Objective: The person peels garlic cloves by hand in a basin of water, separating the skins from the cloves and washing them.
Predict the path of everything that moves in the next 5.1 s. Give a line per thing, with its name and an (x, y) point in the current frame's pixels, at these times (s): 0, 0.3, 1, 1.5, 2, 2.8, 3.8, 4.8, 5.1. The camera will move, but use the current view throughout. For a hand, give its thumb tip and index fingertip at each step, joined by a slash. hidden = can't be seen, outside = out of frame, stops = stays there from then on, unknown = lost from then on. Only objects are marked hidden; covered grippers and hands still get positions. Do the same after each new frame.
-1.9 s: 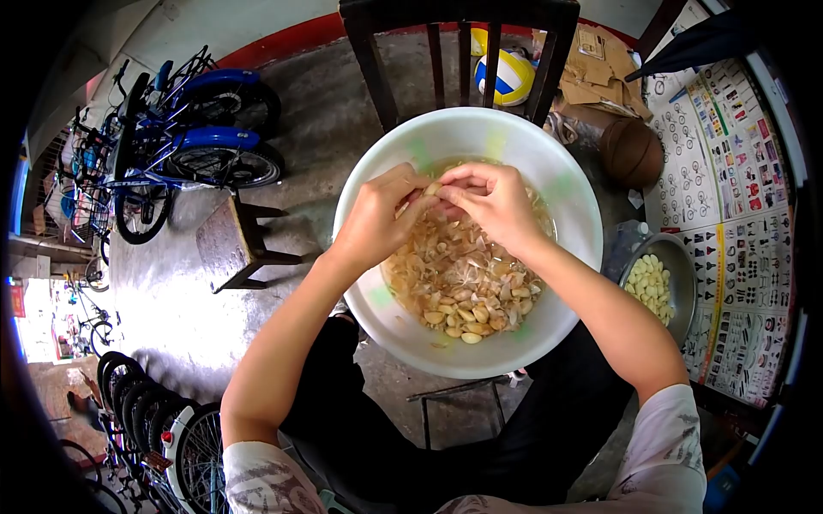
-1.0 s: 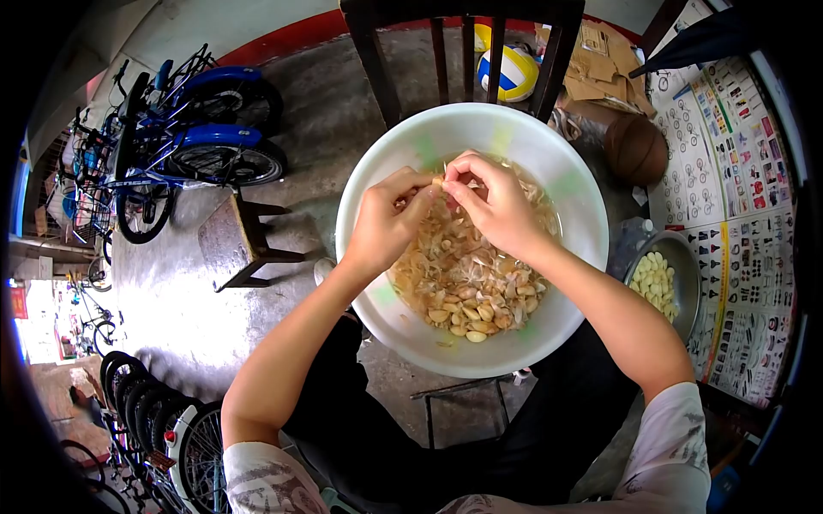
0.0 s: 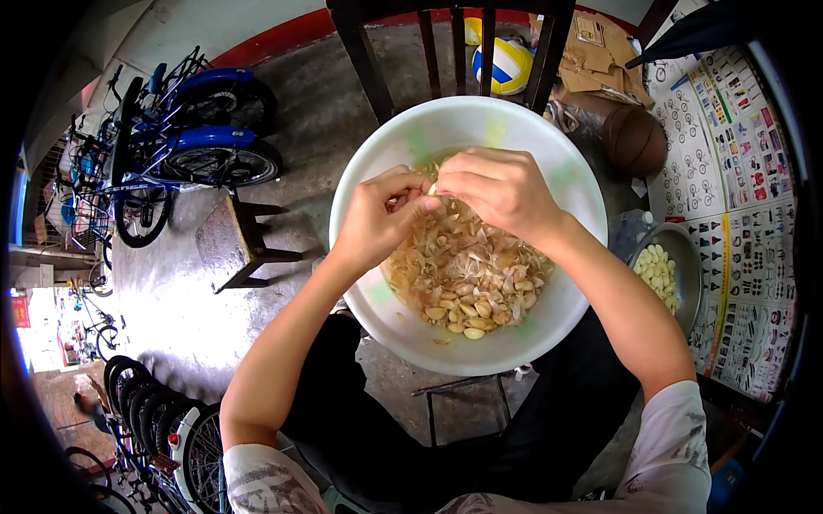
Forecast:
pale garlic clove: (433, 189) (431, 195) (434, 202) (437, 187) (415, 173) (441, 181) (426, 179) (428, 186) (440, 193)
left hand: (437, 205)/(428, 195) (436, 210)/(428, 203) (428, 183)/(434, 187) (425, 178)/(439, 180) (409, 171)/(427, 161) (437, 196)/(444, 184) (425, 189)/(433, 183) (432, 186)/(448, 183) (445, 202)/(458, 182)
right hand: (447, 188)/(447, 186) (441, 192)/(445, 187) (445, 194)/(451, 191) (451, 180)/(456, 175) (450, 198)/(456, 192) (450, 181)/(448, 178) (445, 178)/(447, 176) (452, 178)/(448, 173) (469, 174)/(459, 171)

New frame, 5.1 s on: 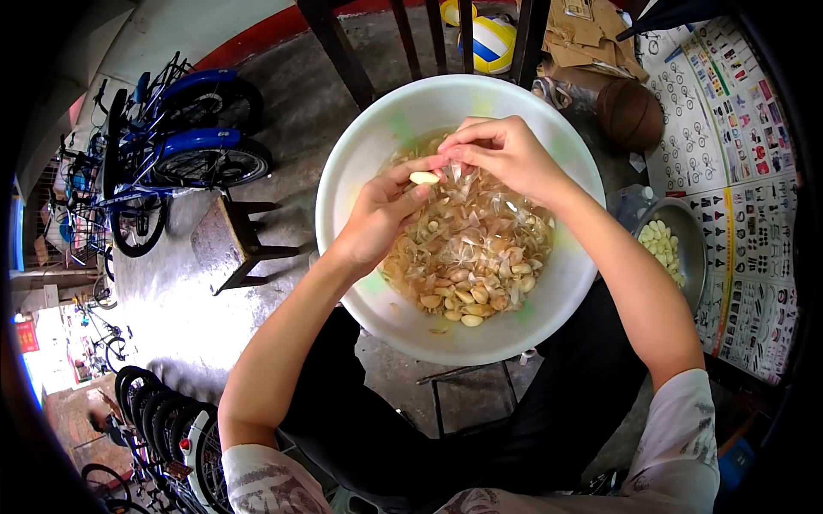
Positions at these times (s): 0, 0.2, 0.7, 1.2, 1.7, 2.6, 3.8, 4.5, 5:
left hand: (428, 186)/(442, 165) (423, 191)/(437, 167) (422, 190)/(431, 175) (414, 183)/(419, 170) (421, 186)/(427, 157) (426, 195)/(432, 163) (405, 192)/(422, 167) (421, 196)/(426, 167) (405, 176)/(412, 177)
right hand: (452, 155)/(442, 153) (470, 154)/(461, 150) (474, 170)/(463, 163) (436, 184)/(432, 167) (431, 195)/(427, 184) (448, 173)/(452, 170) (458, 193)/(443, 184) (430, 181)/(424, 172) (446, 167)/(439, 165)

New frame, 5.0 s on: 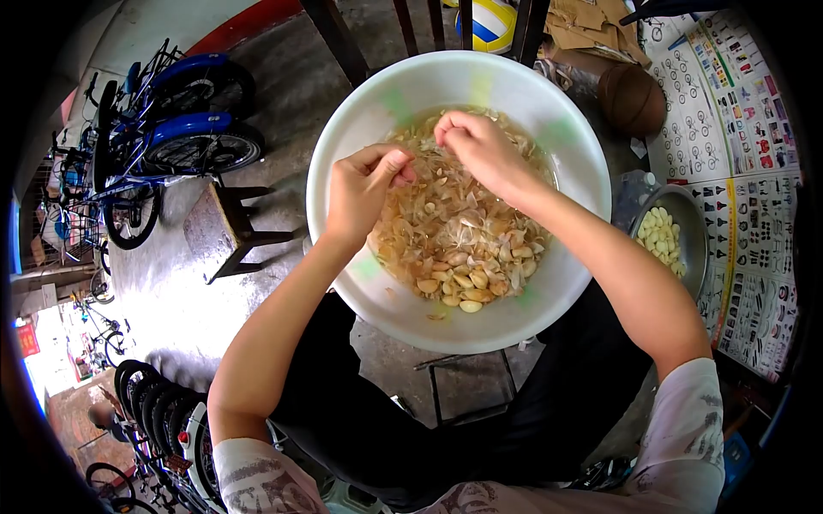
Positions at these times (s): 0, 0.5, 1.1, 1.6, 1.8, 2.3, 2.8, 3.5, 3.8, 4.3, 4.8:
pale garlic clove: (413, 159) (415, 150) (418, 151) (394, 178) (387, 164) (373, 165) (382, 172) (402, 195) (396, 186) (367, 166) (388, 168)
left hand: (401, 154)/(408, 155) (415, 160)/(426, 152) (420, 165)/(406, 152) (393, 188)/(391, 180) (383, 171)/(388, 165) (376, 168)/(376, 153) (373, 176)/(381, 158) (397, 207)/(390, 190) (393, 197)/(388, 180) (356, 169)/(362, 153) (378, 175)/(386, 160)
right hand: (444, 146)/(436, 143) (427, 148)/(425, 139) (435, 152)/(430, 145) (405, 166)/(402, 167) (402, 157)/(397, 160) (406, 170)/(405, 173) (414, 186)/(410, 169) (412, 197)/(411, 183) (408, 187)/(410, 177) (420, 163)/(418, 157) (408, 168)/(404, 153)

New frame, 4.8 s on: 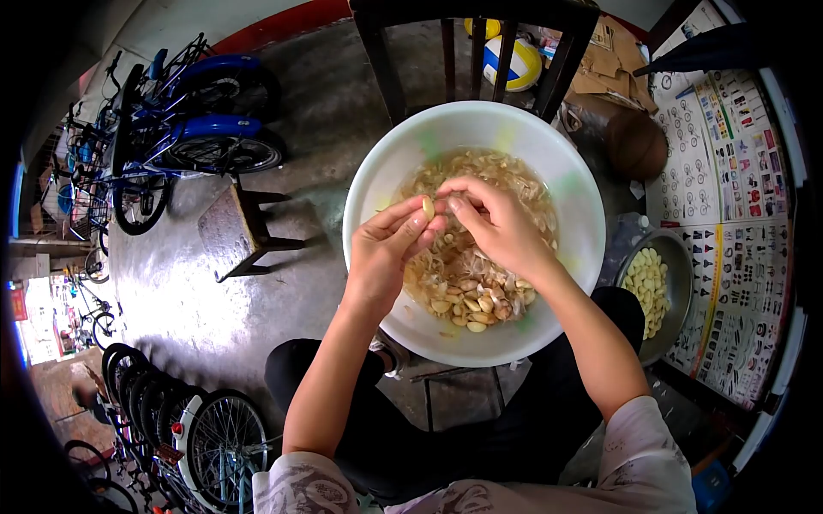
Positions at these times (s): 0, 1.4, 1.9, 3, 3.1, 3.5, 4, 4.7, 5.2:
pale garlic clove: (428, 207) (431, 216) (439, 210) (460, 208) (455, 209) hidden hidden hidden hidden
left hand: (421, 213)/(425, 199) (405, 216)/(408, 214) (412, 212)/(418, 209) (421, 193)/(417, 189) (428, 194)/(423, 187) (424, 244)/(425, 229) (439, 210)/(435, 202) (435, 191)/(434, 185) (451, 207)/(462, 177)
right hand: (446, 210)/(443, 196) (443, 216)/(445, 215) (440, 218)/(434, 205) (458, 212)/(452, 208) (457, 211)/(456, 212) (470, 222)/(470, 216) (446, 216)/(449, 212) (457, 209)/(462, 199) (498, 163)/(495, 176)

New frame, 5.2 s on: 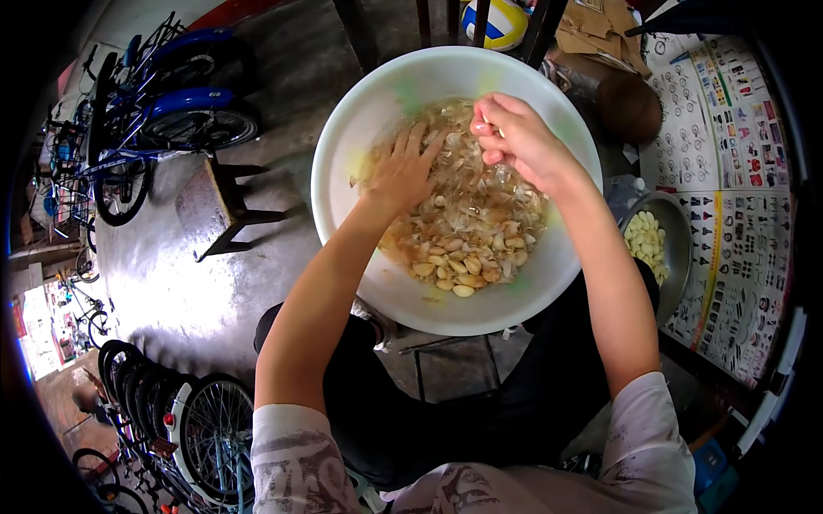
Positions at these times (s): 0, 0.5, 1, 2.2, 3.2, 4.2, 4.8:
clump of wet garlic skins: hidden hidden hidden (458, 130) (447, 114) hidden hidden
left hand: (432, 162)/(442, 128) (438, 158)/(447, 124) (443, 149)/(450, 140) (448, 134)/(463, 114) (459, 118)/(458, 109) (512, 199)/(529, 179) (494, 174)/(514, 143)
right hand: (479, 105)/(476, 120) (525, 87)/(524, 105) (530, 88)/(524, 105) (518, 89)/(515, 107) (507, 121)/(490, 120) (508, 109)/(501, 111) (526, 117)/(521, 126)

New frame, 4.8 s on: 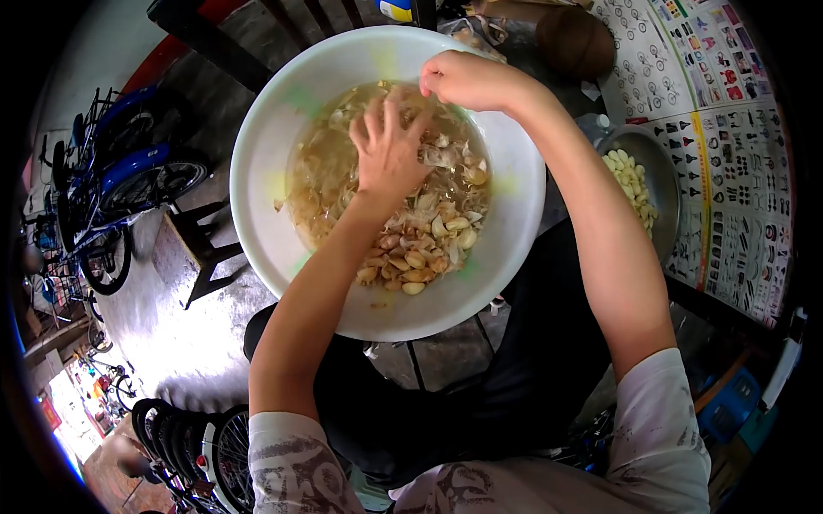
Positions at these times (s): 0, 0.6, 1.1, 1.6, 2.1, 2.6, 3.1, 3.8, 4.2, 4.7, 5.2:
left hand: (418, 155)/(430, 116) (402, 150)/(421, 127) (417, 146)/(420, 126) (405, 151)/(416, 127) (399, 147)/(408, 129) (399, 148)/(405, 128) (397, 146)/(406, 128) (395, 146)/(407, 120) (403, 150)/(401, 121) (371, 176)/(381, 131) (297, 152)/(305, 119)
right hand: (427, 86)/(427, 96) (427, 84)/(428, 92) (471, 84)/(467, 99) (659, 182)/(651, 193) (652, 219)/(640, 214) (638, 174)/(626, 176) (679, 188)/(674, 196) (676, 170)/(669, 169) (391, 108)/(393, 106) (429, 125)/(422, 122) (334, 128)/(319, 121)

